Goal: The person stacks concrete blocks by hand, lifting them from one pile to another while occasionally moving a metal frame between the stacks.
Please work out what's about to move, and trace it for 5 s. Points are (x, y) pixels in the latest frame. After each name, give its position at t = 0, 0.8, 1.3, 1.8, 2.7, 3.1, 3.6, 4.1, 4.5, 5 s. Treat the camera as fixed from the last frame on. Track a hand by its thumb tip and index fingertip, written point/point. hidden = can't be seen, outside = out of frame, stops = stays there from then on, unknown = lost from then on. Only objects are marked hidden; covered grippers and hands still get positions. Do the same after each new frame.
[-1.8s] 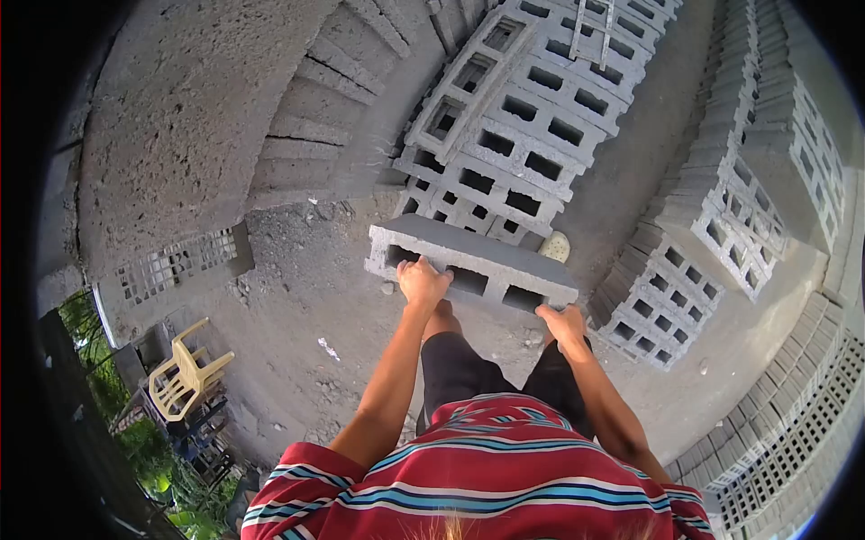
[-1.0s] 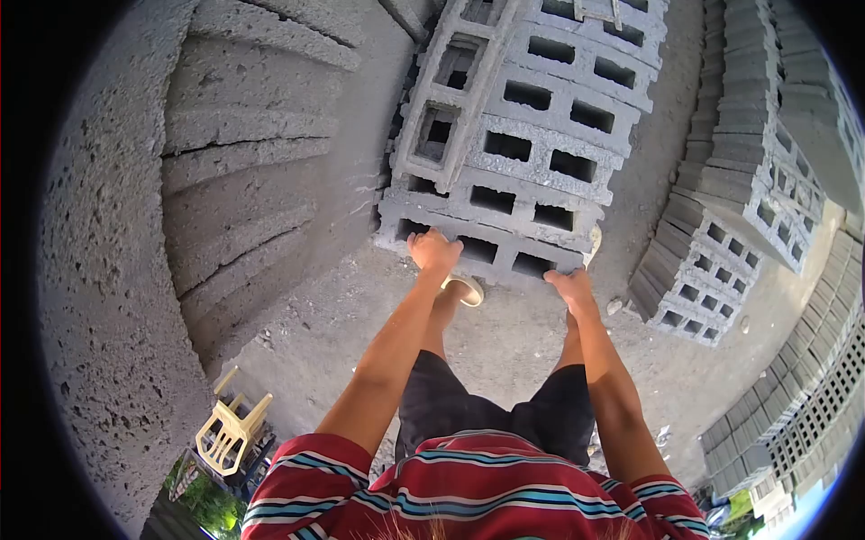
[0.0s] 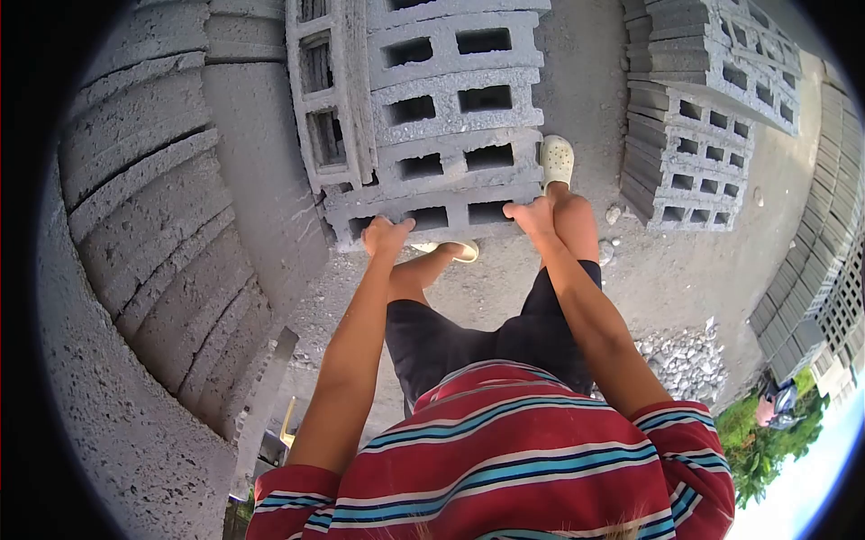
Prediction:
gray three-hole concrete block: hidden hidden hidden hidden hidden (789, 33) (786, 38) (817, 83) (705, 288) (499, 327)
left hand: (415, 225)/(388, 229) (357, 336)/(332, 333) (417, 329)/(418, 318) (614, 208)/(603, 206) unknown
right hand: (508, 211)/(520, 209) (692, 297)/(679, 306) (654, 371)/(647, 379) (771, 169)/(766, 170) unknown

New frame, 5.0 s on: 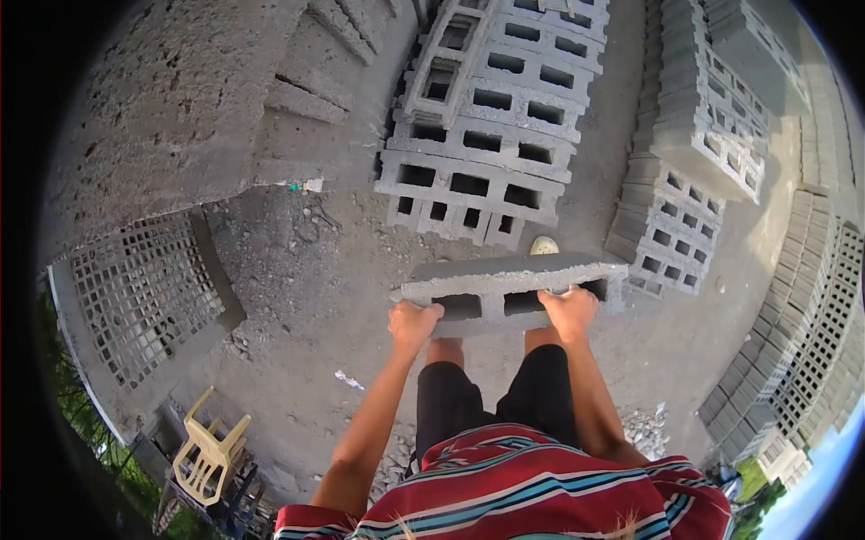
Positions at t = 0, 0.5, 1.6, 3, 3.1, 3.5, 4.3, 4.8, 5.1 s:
gray three-hole concrete block: (511, 294) (468, 240) (462, 234) stops
left hand: (437, 311)/(424, 318) (406, 230)/(388, 227) (393, 227)/(381, 236) (381, 247)/(403, 248) (374, 243)/(395, 244) (364, 242)/(369, 249) (529, 242)/(575, 240) (803, 253)/(793, 210) (585, 200)/(553, 207)
right hand: (543, 293)/(562, 299) (490, 240)/(501, 248) (490, 240)/(507, 237) (554, 267)/(535, 270) (562, 273)/(541, 273) (615, 323)/(608, 323) (575, 353)/(553, 287) (743, 198)/(718, 190) (763, 192)/(745, 182)

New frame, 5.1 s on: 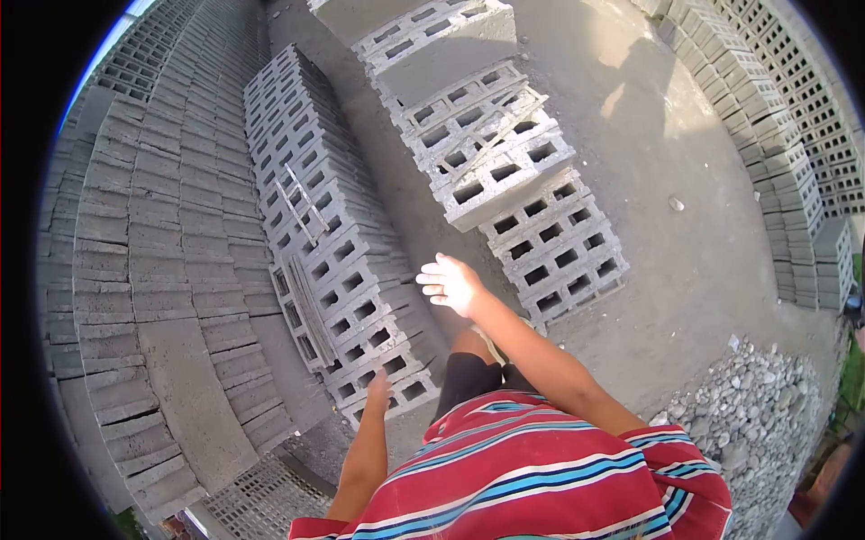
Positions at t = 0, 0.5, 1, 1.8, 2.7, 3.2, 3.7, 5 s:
cement-coated metal frames: (489, 135) (493, 139) (488, 137) (465, 100) (465, 108) (466, 111) (353, 153) (311, 314)
left hand: (382, 369)/(386, 377) (335, 328)/(346, 331) (340, 346)/(350, 351) (323, 289)/(330, 295) (328, 287)/(336, 295) (328, 282)/(336, 284) (308, 308)/(317, 310) (526, 403)/(535, 392)
right hand: (438, 255)/(422, 268) (491, 155)/(489, 159) (493, 138)/(502, 149) (473, 89)/(469, 95) (471, 86)/(484, 82) (479, 89)/(489, 85) (338, 129)/(348, 117) (284, 305)/(277, 295)

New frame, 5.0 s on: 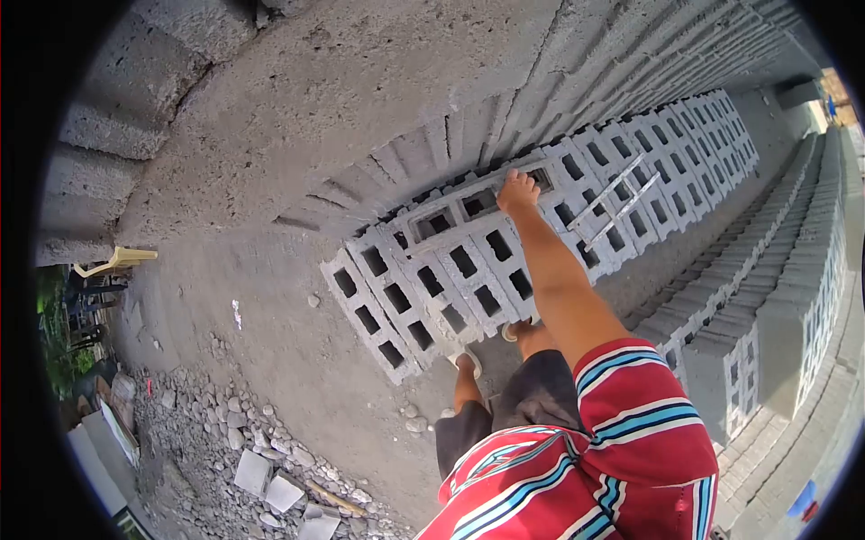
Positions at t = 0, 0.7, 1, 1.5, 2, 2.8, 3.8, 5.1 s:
cement-coated metal frames: (476, 205) (473, 186) (473, 186) (473, 186) (473, 186) hidden hidden hidden
rusty white metal frame: (612, 202) (612, 202) (612, 202) (612, 202) (622, 195) (708, 197) (848, 311) hidden
left hand: (422, 497)/(430, 495) (379, 427)/(382, 429) (460, 320)/(457, 321) (622, 249)/(593, 214) (600, 239)/(589, 232) (698, 219)/(683, 216) (852, 288)/(858, 276) (773, 145)/(768, 145)
right hand: (500, 190)/(513, 176) (553, 339)/(555, 335) (623, 422)/(619, 423) (619, 464)/(612, 465) (582, 480)/(578, 482) (769, 380)/(769, 378) (835, 382)/(849, 372) unknown

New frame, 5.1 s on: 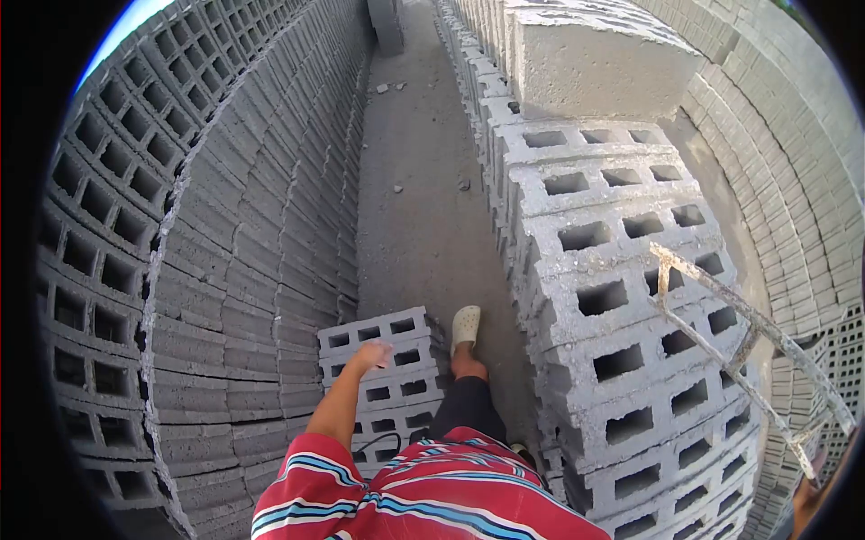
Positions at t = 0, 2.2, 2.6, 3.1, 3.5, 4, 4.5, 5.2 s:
rusty white metal frame: (750, 358) hidden hidden outside outside (381, 53) (412, 225) (414, 277)
left hand: (388, 347)/(390, 351) (312, 172)/(316, 179) (327, 98)/(328, 104) (400, 66)/(402, 69) (421, 62)/(423, 65) (393, 59)/(397, 65) (418, 54)/(427, 55) (431, 50)/(441, 51)

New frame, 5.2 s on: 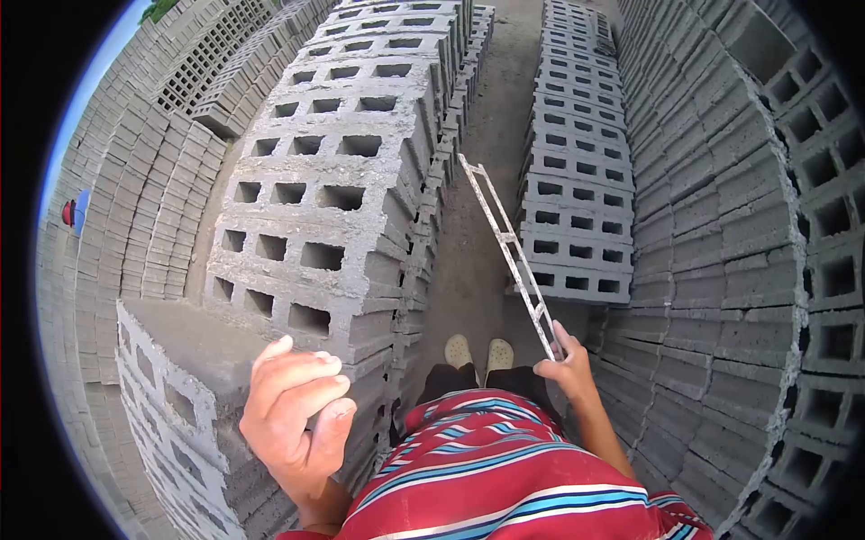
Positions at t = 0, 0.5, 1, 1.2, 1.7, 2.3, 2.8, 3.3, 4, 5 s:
rusty white metal frame: (510, 250) (498, 243) (476, 271) (508, 265) (607, 204) (575, 141) (509, 197) (441, 260) (330, 352) (418, 241)
left hand: (342, 391)/(330, 376) (223, 422)/(181, 413) (249, 417)/(186, 407) (242, 423)/(177, 415) (392, 118)/(358, 91) (394, 32)/(360, 37) (228, 450)/(174, 439) (246, 429)/(210, 410) (236, 431)/(217, 412) (226, 468)/(155, 422)
right hand: (536, 368)/(554, 324) (542, 349)/(555, 304) (540, 371)/(543, 323) (560, 367)/(566, 321) (613, 307)/(624, 280) (584, 224)/(592, 212) (560, 306)/(545, 266) (503, 394)/(498, 334) (429, 476)/(415, 419) (499, 356)/(501, 292)

